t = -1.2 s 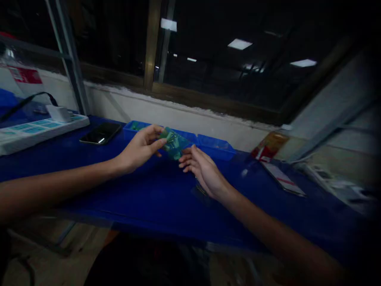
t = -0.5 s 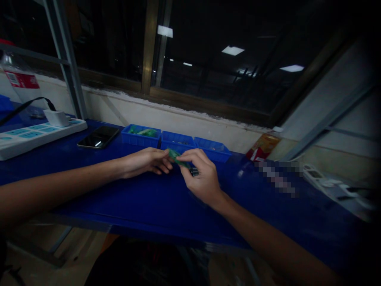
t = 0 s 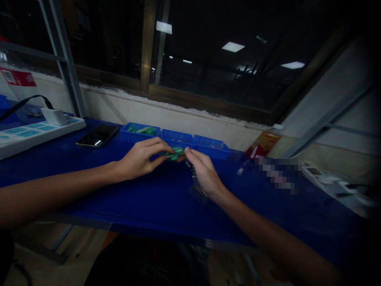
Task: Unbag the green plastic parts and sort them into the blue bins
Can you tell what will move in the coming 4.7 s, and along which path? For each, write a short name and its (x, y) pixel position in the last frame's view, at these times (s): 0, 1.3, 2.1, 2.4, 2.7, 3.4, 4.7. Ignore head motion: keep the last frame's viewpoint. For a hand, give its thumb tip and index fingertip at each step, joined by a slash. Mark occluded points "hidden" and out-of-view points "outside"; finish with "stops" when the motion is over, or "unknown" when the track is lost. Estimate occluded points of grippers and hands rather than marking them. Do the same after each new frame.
left hand: (166, 157)/(173, 154) (166, 151)/(175, 138) (163, 145)/(165, 144) (164, 161)/(175, 162) (168, 150)/(168, 146) (167, 150)/(166, 147) (166, 146)/(164, 144)
right hand: (184, 152)/(177, 158) (185, 150)/(184, 151) (191, 142)/(176, 155) (182, 154)/(182, 155) (189, 150)/(191, 150) (174, 167)/(173, 161) (187, 146)/(178, 157)

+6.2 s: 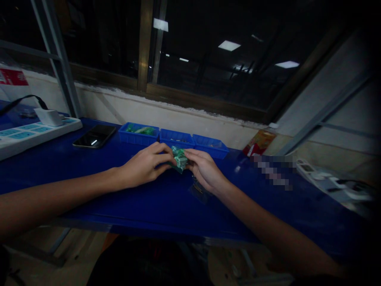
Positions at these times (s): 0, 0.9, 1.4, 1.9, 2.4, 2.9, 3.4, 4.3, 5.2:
small bag of green plastic parts: (179, 159) (176, 156) (170, 155) (123, 109) (121, 115) (130, 124) stops
small bag of green plastic parts: hidden hidden hidden (173, 157) (173, 157) (173, 157) (173, 157) (161, 161) (173, 158)
left hand: (171, 166)/(177, 163) (166, 158)/(174, 157) (170, 147)/(169, 158) (122, 109)/(116, 110) (119, 113)/(114, 106) (128, 122)/(126, 119) (129, 125)/(130, 117) (162, 166)/(159, 158) (164, 160)/(172, 159)
right hand: (184, 150)/(178, 153) (182, 152)/(178, 155) (179, 161)/(171, 158) (175, 167)/(173, 154) (175, 168)/(173, 153) (174, 170)/(171, 158) (178, 165)/(176, 157) (168, 183)/(162, 167) (177, 156)/(175, 160)

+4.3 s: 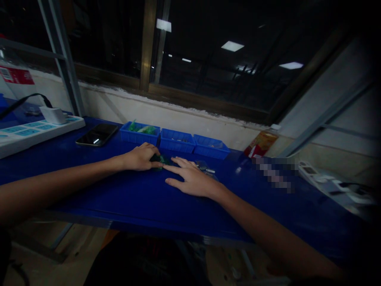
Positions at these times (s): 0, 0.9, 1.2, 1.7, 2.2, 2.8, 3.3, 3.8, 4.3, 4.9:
small bag of green plastic parts: (161, 160) (173, 157) (181, 149) (174, 157) (177, 150) (179, 146) (178, 150) (175, 153) (174, 153) (178, 153)
left hand: (163, 165)/(160, 158) (164, 159)/(173, 159) (171, 149)/(169, 139) (171, 152)/(172, 142) (170, 150)/(166, 150) (172, 150)/(173, 151) (172, 151)/(173, 150) (169, 151)/(170, 145) (168, 152)/(168, 145) (167, 140)/(165, 163)
right hand: (167, 182)/(162, 166) (177, 156)/(175, 159) (185, 153)/(186, 156) (187, 158)/(180, 156) (181, 151)/(184, 158) (187, 151)/(185, 155) (185, 151)/(184, 155) (183, 159)/(180, 152) (178, 155)/(179, 155) (182, 156)/(183, 159)

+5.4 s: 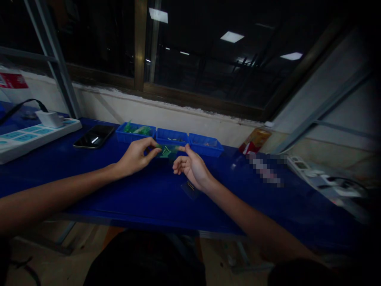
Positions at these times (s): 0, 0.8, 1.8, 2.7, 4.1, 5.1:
left hand: (160, 150)/(157, 152) (160, 141)/(163, 156) (161, 150)/(163, 157) (160, 156)/(163, 157) (166, 157)/(167, 162) (166, 163)/(169, 159)
right hand: (185, 145)/(176, 150) (178, 155)/(176, 156) (179, 154)/(178, 152) (178, 152)/(174, 156) (174, 158)/(168, 154) (174, 158)/(169, 157)

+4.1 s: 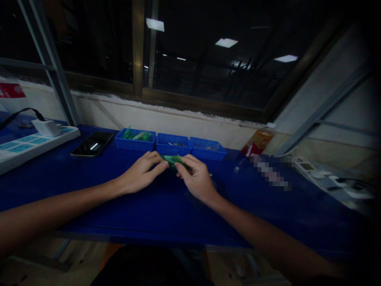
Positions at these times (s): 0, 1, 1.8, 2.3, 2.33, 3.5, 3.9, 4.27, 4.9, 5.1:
small bag of green plastic parts: (173, 160) (175, 162) (140, 131) (127, 131) (128, 131) (130, 135) stops
clear bag with brass pins: (195, 197) (195, 197) (195, 197) (195, 197) (195, 197) (195, 197) (195, 197) (188, 192) (178, 185) (178, 185)
clear bag with brass pins: hidden hidden hidden hidden hidden hidden (206, 189) (202, 187) (195, 185) (188, 181)
left hand: (168, 163)/(169, 168) (169, 170)/(171, 165) (139, 130)/(136, 129) (131, 126)/(124, 124) (131, 128)/(124, 125) (172, 164)/(171, 163) (163, 164)/(163, 165) (162, 171)/(163, 171) (168, 170)/(167, 172) (170, 173)/(168, 174)
right hand: (176, 164)/(170, 159) (176, 163)/(170, 163) (169, 182)/(158, 167) (174, 177)/(172, 157) (175, 175)/(173, 156) (179, 162)/(176, 159) (193, 163)/(188, 156) (195, 194)/(188, 160) (201, 183)/(199, 155) (193, 177)/(191, 153)

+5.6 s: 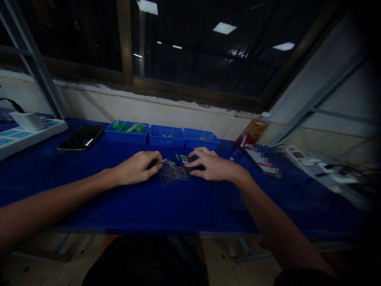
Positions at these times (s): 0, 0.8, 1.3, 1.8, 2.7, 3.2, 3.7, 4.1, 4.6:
small clear plastic parts bag: (166, 164) (164, 157) (164, 154) (163, 153) (163, 152) (164, 154) (165, 153) (175, 145) (174, 151)
clear bag with brass pins: (170, 176) (170, 176) (170, 176) (165, 175) (163, 181) stops
clear bag with brass pins: (180, 172) (180, 172) (172, 169) (170, 167) (165, 170) (174, 168) stops
left hand: (162, 165)/(161, 166) (158, 156)/(162, 154) (157, 153)/(158, 153) (157, 152)/(157, 150) (156, 152)/(157, 151) (157, 155)/(157, 154) (158, 154)/(159, 152) (162, 156)/(175, 147) (161, 144)/(167, 156)
right hand: (192, 173)/(184, 168) (186, 167)/(183, 163) (177, 170)/(174, 166) (177, 175)/(169, 166) (181, 189)/(172, 181) (180, 189)/(179, 185) (183, 149)/(177, 161) (180, 148)/(179, 152) (184, 149)/(174, 147)

